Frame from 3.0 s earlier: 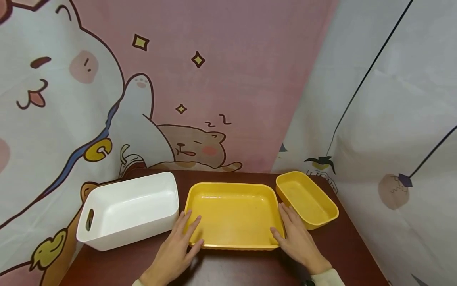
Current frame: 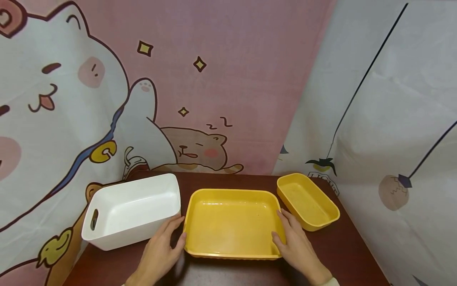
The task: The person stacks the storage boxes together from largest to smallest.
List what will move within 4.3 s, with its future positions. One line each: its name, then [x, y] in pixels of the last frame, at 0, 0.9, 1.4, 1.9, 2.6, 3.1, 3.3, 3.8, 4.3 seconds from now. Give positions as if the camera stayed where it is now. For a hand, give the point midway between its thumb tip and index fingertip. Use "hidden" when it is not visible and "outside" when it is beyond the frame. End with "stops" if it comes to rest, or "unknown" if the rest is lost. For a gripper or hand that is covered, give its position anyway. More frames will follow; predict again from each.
left hand: [190, 226] [184, 217] [173, 212] [161, 209] [146, 208] [136, 208] [133, 209] [121, 212] [107, 213]
right hand: [281, 222] [267, 217] [255, 213] [245, 209] [231, 206] [221, 202] [218, 201] [210, 200] [200, 199]

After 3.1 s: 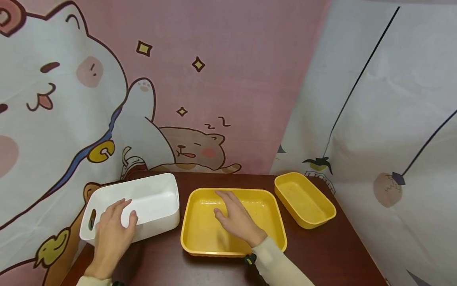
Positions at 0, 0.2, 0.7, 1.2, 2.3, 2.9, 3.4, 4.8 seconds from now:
left hand: [135, 208] [132, 208] [120, 211] [106, 212] [89, 219] stops
right hand: [219, 201] [217, 200] [208, 199] [199, 198] [181, 199] stops

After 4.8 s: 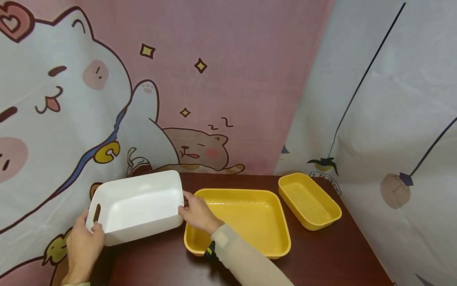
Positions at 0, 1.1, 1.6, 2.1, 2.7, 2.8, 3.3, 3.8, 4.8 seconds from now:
white storage box with handles: [136, 207] [141, 197] [147, 192] [159, 189] [177, 187] [179, 187] [190, 188] [199, 188] [216, 190]
left hand: [92, 218] [95, 205] [102, 200] [114, 197] [135, 193] [137, 193] [148, 192] [158, 192] [175, 192]
right hand: [184, 200] [190, 191] [198, 187] [209, 187] [226, 187] [229, 188] [239, 190] [248, 191] [265, 193]

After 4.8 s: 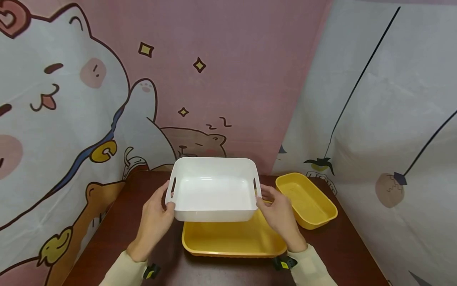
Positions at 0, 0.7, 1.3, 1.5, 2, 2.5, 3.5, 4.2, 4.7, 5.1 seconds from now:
white storage box with handles: [214, 190] [223, 196] [229, 201] [229, 203] [230, 208] [231, 210] [233, 213] stops
left hand: [173, 192] [183, 197] [189, 203] [190, 204] [192, 208] [194, 210] [196, 214] [197, 213] [198, 212] [196, 208]
right hand: [263, 193] [272, 199] [277, 205] [278, 207] [279, 212] [279, 214] [280, 218] [281, 216] stops

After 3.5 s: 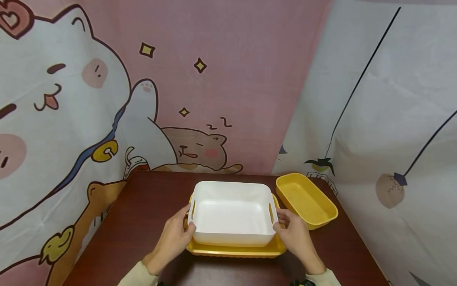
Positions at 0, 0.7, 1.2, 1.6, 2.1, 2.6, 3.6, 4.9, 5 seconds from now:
left hand: [196, 213] [197, 212] [198, 211] [196, 207] [204, 195] [219, 184] [257, 176] [281, 182] [282, 183]
right hand: [280, 218] [281, 216] [281, 216] [282, 214] [292, 211] [301, 209] [320, 211] [337, 220] [336, 221]

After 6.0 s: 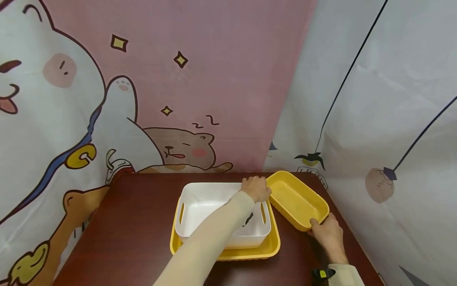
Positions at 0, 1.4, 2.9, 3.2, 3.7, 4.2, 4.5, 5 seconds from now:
small yellow tray: [297, 200] [298, 190] [278, 184] [270, 185] [260, 187] [250, 190] [245, 192] [237, 196]
left hand: [271, 188] [269, 178] [251, 166] [242, 167] [231, 170] [221, 176] [215, 178] [207, 185]
right hand: [324, 220] [329, 208] [315, 197] [308, 196] [299, 194] [290, 193] [284, 193] [275, 194]

